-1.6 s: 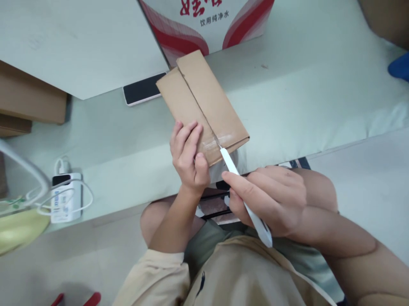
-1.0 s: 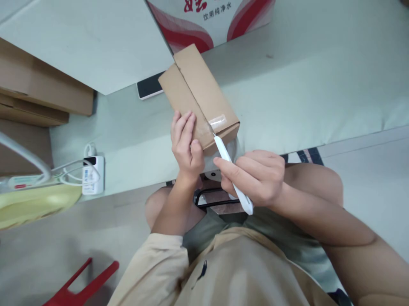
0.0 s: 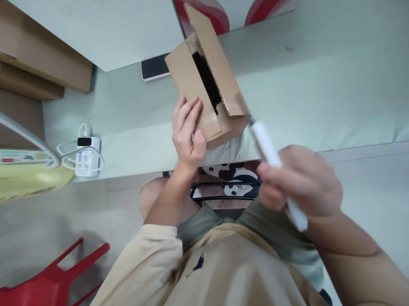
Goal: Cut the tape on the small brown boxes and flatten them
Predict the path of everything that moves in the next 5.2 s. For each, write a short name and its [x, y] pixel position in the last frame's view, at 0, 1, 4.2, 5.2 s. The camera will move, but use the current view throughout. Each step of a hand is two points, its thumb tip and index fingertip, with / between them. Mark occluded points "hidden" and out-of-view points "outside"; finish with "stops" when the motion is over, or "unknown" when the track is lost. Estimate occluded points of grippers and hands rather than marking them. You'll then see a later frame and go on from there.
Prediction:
white utility knife: [241, 144] [249, 108] stops
small brown cardboard box: [208, 85] [200, 83] [219, 138] outside

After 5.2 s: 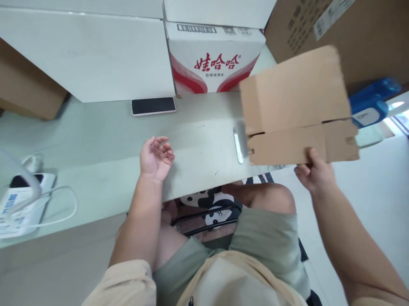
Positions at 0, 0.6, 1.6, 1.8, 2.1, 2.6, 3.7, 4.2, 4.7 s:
small brown cardboard box: [297, 109] [269, 55] [269, 55] [269, 55] [269, 55] [269, 55] [269, 55] [269, 55] hidden
small brown cardboard box: [32, 85] [32, 85] outside outside [98, 129] [191, 140] [190, 136] [198, 104] [214, 122]
left hand: [154, 134]/[163, 140] [151, 128]/[159, 138] [47, 164]/[42, 171] [36, 171]/[41, 172] outside [111, 143]/[133, 139] unknown
right hand: [305, 148]/[310, 151] [251, 98]/[254, 100] outside outside [122, 131]/[131, 137] [219, 150]/[213, 142] [232, 136]/[228, 124] [228, 150]/[215, 130] [238, 147]/[232, 137]

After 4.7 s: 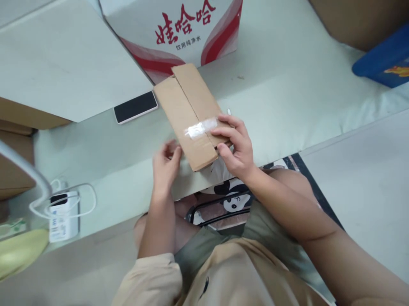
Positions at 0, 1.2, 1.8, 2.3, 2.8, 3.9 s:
white utility knife: [229, 113] [265, 172] [235, 181] [238, 186] [274, 188] [230, 127]
small brown cardboard box: [193, 115] [190, 123] [192, 120] [194, 123] [191, 124] [163, 122]
left hand: [183, 146]/[178, 141] [215, 173]/[220, 159] [220, 175]/[222, 169] [214, 173]/[215, 165] [205, 174]/[201, 167] [157, 169]/[134, 154]
right hand: [219, 147]/[210, 135] [247, 166]/[242, 152] [224, 166]/[215, 166] [224, 169]/[213, 171] [248, 162]/[242, 155] [199, 143]/[201, 133]

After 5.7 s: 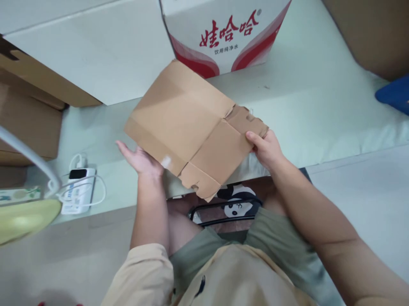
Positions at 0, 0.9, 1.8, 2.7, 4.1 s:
small brown cardboard box: [192, 129] outside hidden hidden hidden
small brown cardboard box: [51, 81] [51, 81] [51, 81] [47, 89] [142, 140]
left hand: [135, 131]/[151, 130] [130, 138]/[147, 139] [94, 150]/[116, 155] [86, 163]/[86, 165] [58, 178]/[46, 178]
right hand: [246, 132]/[246, 133] [390, 78]/[379, 107] [205, 106]/[201, 108] [12, 101]/[22, 93] [149, 125]/[152, 135]

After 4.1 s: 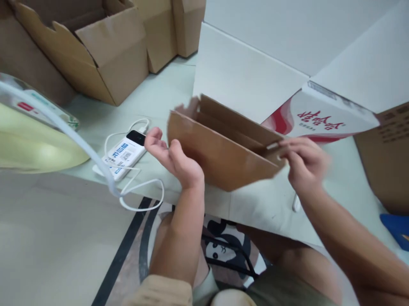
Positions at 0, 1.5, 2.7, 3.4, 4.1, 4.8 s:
small brown cardboard box: [224, 144] [286, 168] [287, 170] [284, 170] [280, 164] [269, 161]
left hand: [175, 140]/[164, 132] [286, 172]/[263, 182] [275, 168]/[257, 182] [285, 179]/[288, 192] [284, 177]/[279, 151] [273, 164]/[269, 152]
right hand: [284, 150]/[275, 157] [334, 213]/[367, 194] [370, 196]/[352, 180] [356, 196]/[335, 172] [335, 194]/[350, 170] [334, 191]/[329, 174]

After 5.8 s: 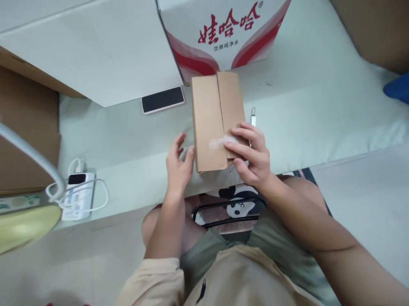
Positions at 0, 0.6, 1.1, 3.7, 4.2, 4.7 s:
white utility knife: [253, 119] [253, 126] [287, 155] [249, 199] [245, 192] [247, 189]
small brown cardboard box: [217, 119] [207, 122] [209, 121] [216, 122] stops
left hand: [192, 150]/[187, 136] [213, 174]/[204, 149] [221, 169]/[215, 150] [229, 170]/[222, 151] stops
right hand: [233, 163]/[221, 146] [250, 138]/[250, 124] [262, 155]/[272, 149] [239, 190]/[236, 194] [238, 180]/[233, 189] [235, 180]/[230, 184]

